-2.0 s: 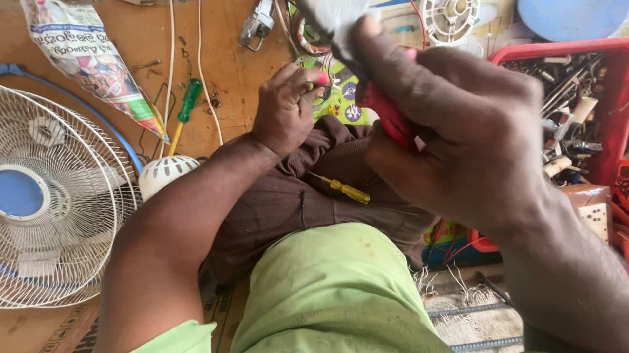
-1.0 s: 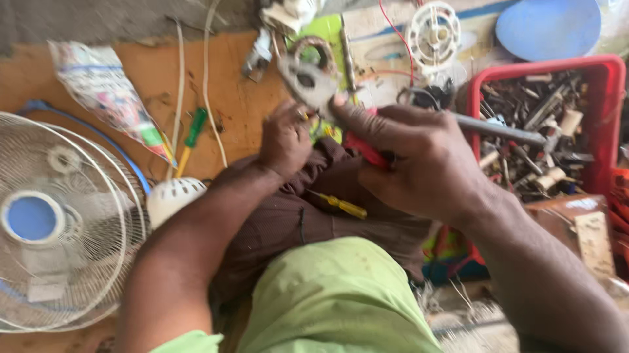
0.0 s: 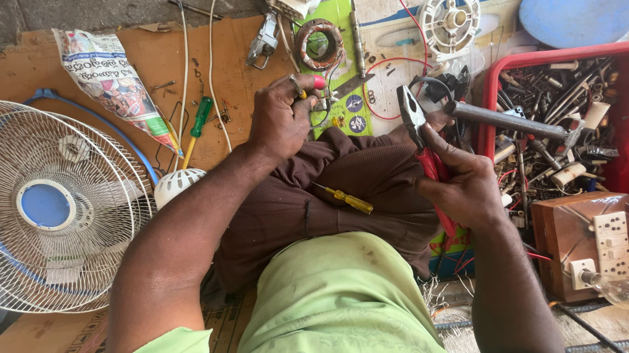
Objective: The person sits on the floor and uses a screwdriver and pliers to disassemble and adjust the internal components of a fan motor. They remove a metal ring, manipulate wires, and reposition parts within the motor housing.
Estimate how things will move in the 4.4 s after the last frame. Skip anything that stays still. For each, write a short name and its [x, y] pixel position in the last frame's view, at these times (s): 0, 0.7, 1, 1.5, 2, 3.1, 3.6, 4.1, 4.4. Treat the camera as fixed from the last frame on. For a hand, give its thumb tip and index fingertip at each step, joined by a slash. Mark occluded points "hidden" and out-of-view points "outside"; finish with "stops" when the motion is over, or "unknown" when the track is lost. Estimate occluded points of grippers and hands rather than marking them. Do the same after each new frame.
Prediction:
red-handled pliers: [428, 159] [424, 156] [422, 156] [420, 157] [407, 152] [388, 156] [548, 190] [530, 179] [530, 166]
long yellow-shafted screwdriver: [302, 91] [306, 90] [309, 92] [311, 90] hidden [315, 117] [571, 130] [588, 133] [588, 133]
left hand: [314, 97]/[323, 86] [317, 96]/[327, 83] [318, 99]/[329, 88] [319, 96]/[331, 83] [329, 101]/[340, 97] [345, 124]/[338, 108] [260, 136]/[242, 129] [264, 140]/[249, 136] [258, 135]/[245, 130]
right hand: [422, 182]/[425, 130] [420, 184]/[422, 129] [419, 184]/[420, 129] [419, 183]/[419, 129] [410, 188]/[406, 130] [395, 189]/[392, 148] [535, 180]/[552, 174] [524, 168]/[539, 172] [551, 100]/[555, 98]

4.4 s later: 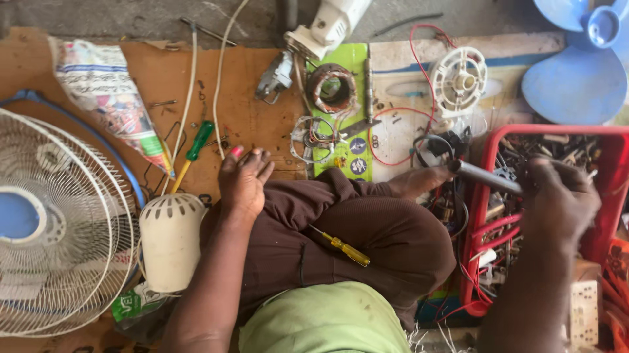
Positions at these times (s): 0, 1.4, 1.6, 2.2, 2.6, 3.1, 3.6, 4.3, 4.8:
round metal motor end bracket: [313, 139] [313, 139] [313, 139] [308, 124] [308, 129] [310, 130] [310, 127] [308, 120] [290, 123]
small white squeeze tube: [591, 176] hidden hidden [316, 158] [313, 152] [323, 143] [330, 134] [321, 131] [314, 129]
right hand: [540, 159]/[544, 157] [388, 111]/[381, 110] [383, 119]/[378, 114] [316, 159]/[306, 142] [312, 156]/[305, 140] [317, 141]/[314, 128] [324, 130]/[328, 118] [320, 121]/[322, 111] [316, 129]/[305, 115]

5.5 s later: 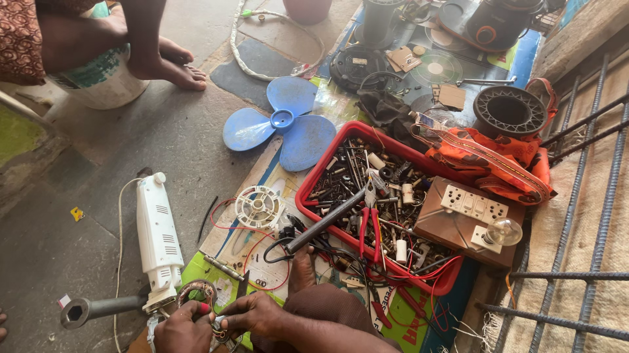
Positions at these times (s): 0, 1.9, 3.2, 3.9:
round metal motor end bracket: [212, 333] [227, 330] [271, 329] [269, 322]
small white squeeze tube: [219, 320] hidden [270, 319] [277, 307]
left hand: [211, 316]/[205, 311] [243, 286]/[236, 288] [275, 348]/[260, 344] [266, 343]/[250, 348]
right hand: [215, 321]/[210, 317] [258, 278]/[255, 269] [273, 320]/[271, 313] [283, 303]/[279, 299]

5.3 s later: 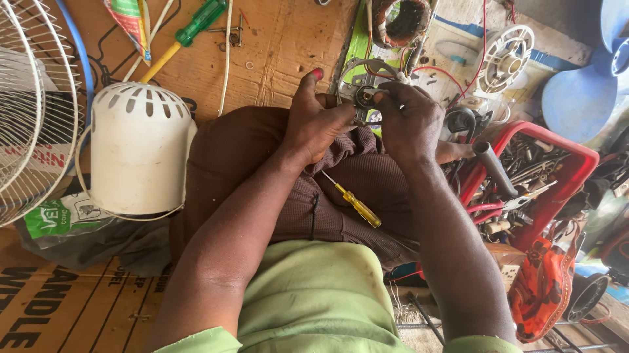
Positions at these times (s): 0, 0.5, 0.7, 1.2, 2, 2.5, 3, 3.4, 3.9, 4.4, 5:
round metal motor end bracket: [367, 95] [368, 95] [368, 95] [369, 94] [367, 94] [365, 93] [363, 92] [361, 91] [355, 86] [360, 80] [362, 78]
small white squeeze tube: hidden hidden hidden hidden [416, 98] [408, 98] [406, 99] [403, 99] [374, 93] [367, 90] [369, 90]
left hand: [348, 108]/[321, 72] [353, 106]/[322, 72] [351, 108]/[319, 71] [350, 106]/[321, 70] [350, 104]/[320, 69] [353, 105]/[319, 67] [353, 107]/[320, 68] [351, 111]/[321, 67] [331, 110]/[309, 68] [335, 103]/[311, 60] [334, 101]/[311, 58]
right hand: [380, 96]/[384, 85] [381, 96]/[387, 84] [381, 97]/[386, 84] [390, 95]/[393, 85] [423, 103]/[422, 96] [418, 105]/[415, 99] [414, 105]/[413, 98] [411, 105]/[409, 98] [379, 97]/[381, 88] [371, 94]/[377, 82] [372, 94]/[378, 81]

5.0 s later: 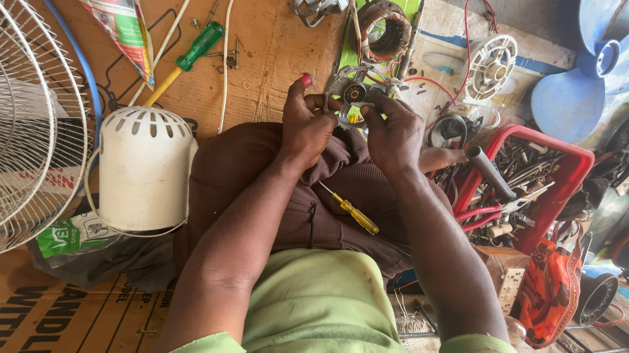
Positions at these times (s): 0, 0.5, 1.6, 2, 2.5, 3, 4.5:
round metal motor end bracket: [355, 94] [356, 95] [330, 87] [320, 97] [341, 99] [335, 104] [332, 93]
small white squeeze tube: [362, 105] [362, 106] [365, 93] [390, 105] [418, 120] [411, 116] hidden
left hand: [329, 116]/[307, 76] [331, 116]/[309, 77] [335, 71]/[324, 44] [317, 98]/[310, 70] [324, 113]/[303, 79] [322, 108]/[306, 78] [313, 91]/[293, 68]
right hand: [365, 109]/[370, 97] [366, 110]/[371, 98] [370, 87]/[365, 81] [407, 106]/[405, 106] [423, 126]/[417, 123] [417, 123]/[409, 120] [414, 112]/[412, 113]

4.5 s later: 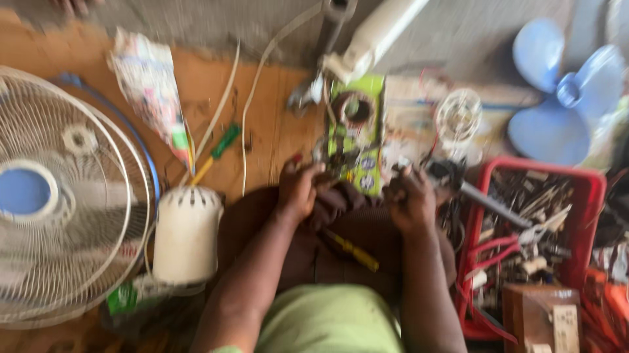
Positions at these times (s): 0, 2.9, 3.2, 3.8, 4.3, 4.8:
round metal motor end bracket: [336, 162] [325, 154] [331, 163] [334, 165] [327, 170] [323, 166]
left hand: [320, 162]/[304, 149] [314, 172]/[305, 155] [321, 181]/[297, 157] [322, 178]/[298, 158] [309, 157]/[307, 158] [311, 165]/[291, 153]
right hand: [405, 165]/[403, 166] [390, 169]/[392, 170] [404, 177]/[400, 176] [403, 179]/[401, 177] stops

